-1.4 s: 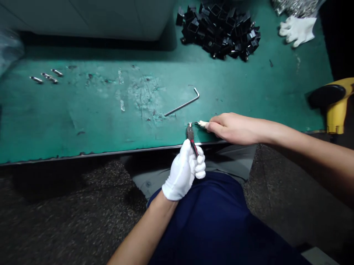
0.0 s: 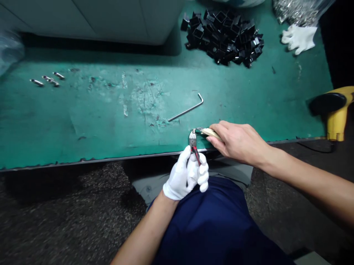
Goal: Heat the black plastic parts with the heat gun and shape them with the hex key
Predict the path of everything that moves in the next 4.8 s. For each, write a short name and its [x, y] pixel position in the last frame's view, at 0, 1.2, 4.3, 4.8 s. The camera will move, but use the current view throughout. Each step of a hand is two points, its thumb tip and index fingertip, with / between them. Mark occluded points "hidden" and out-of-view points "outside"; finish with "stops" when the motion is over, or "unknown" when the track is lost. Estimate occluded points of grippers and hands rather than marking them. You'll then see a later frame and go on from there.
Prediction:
red and black handled pliers: [194, 147] [102, 140] [73, 117] [73, 117]
cream handled cutters: [211, 133] hidden [282, 93] [282, 93]
small silver metal insert: [194, 131] [73, 117] hidden hidden
left hand: [190, 146]/[204, 160] [70, 143]/[110, 158] unknown

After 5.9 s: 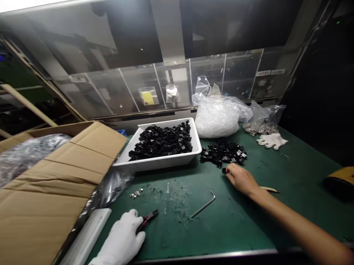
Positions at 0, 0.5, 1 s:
red and black handled pliers: [144, 222] [170, 231] [202, 243]
black plastic part: [225, 171] [231, 221] [229, 222]
right hand: [226, 175]/[227, 174] [235, 221]/[238, 229] [232, 228]/[226, 219]

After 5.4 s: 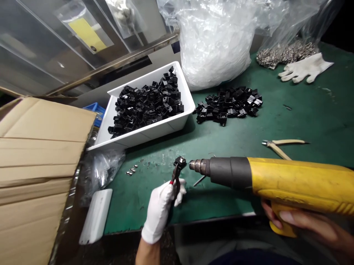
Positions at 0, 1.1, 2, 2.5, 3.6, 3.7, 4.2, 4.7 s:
left hand: [173, 183]/[184, 182] [174, 184]/[185, 184] [173, 183]/[185, 184] [173, 184]/[184, 184] [173, 183]/[185, 184] [173, 183]/[184, 184] [173, 183]/[184, 183] [180, 184]/[174, 176]
right hand: [281, 211]/[269, 214] [282, 211]/[269, 217] [282, 211]/[271, 219] [281, 211]/[270, 218] [281, 212]/[271, 218] [281, 212]/[270, 217] [281, 210]/[271, 217] [285, 211]/[272, 220]

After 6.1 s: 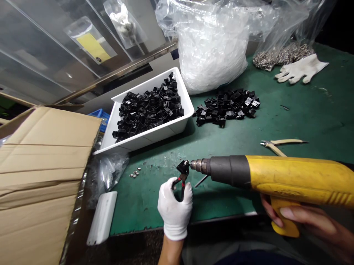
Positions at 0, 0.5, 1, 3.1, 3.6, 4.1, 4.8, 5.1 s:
red and black handled pliers: [181, 182] [182, 182] [182, 182] [170, 209] [173, 211] stops
black plastic part: [183, 167] [183, 167] [184, 167] [177, 196] [183, 200] stops
left hand: [186, 185]/[175, 180] [186, 185]/[176, 180] [187, 185]/[176, 179] [166, 199]/[177, 225] [170, 203]/[177, 223] [172, 200]/[181, 228] [167, 197]/[177, 225] [171, 204]/[178, 218]

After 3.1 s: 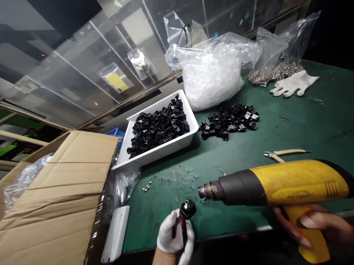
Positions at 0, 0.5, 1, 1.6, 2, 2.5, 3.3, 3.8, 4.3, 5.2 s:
yellow heat gun: [288, 184] [283, 185] [282, 185] [281, 186] [281, 185] [283, 185] [281, 185] stops
black plastic part: [188, 209] [193, 213] [193, 212] [193, 211] [195, 213] [196, 214] [199, 215] stops
left hand: [178, 212]/[189, 238] [181, 216]/[189, 236] [183, 213]/[193, 242] [179, 209]/[189, 239] [182, 217]/[190, 231] [180, 216]/[190, 240] [181, 216]/[191, 243] stops

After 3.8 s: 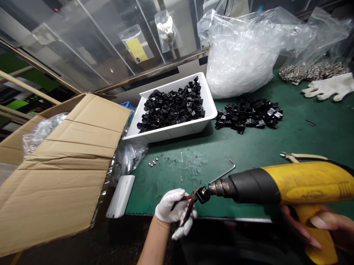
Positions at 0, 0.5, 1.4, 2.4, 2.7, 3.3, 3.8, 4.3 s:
red and black handled pliers: [190, 202] [190, 201] [191, 201] hidden hidden hidden hidden [198, 201]
yellow heat gun: [298, 183] [297, 183] [296, 183] [294, 181] [282, 173] outside outside outside
silver hex key: [223, 175] [223, 175] [223, 175] [223, 175] [223, 175] [223, 175] [223, 175] [216, 178]
black plastic part: [202, 194] [203, 194] [203, 194] hidden hidden hidden hidden [200, 184]
right hand: [316, 222]/[285, 218] [315, 222]/[285, 217] [315, 222]/[285, 215] [307, 215]/[282, 210] [300, 201]/[273, 199] outside unknown

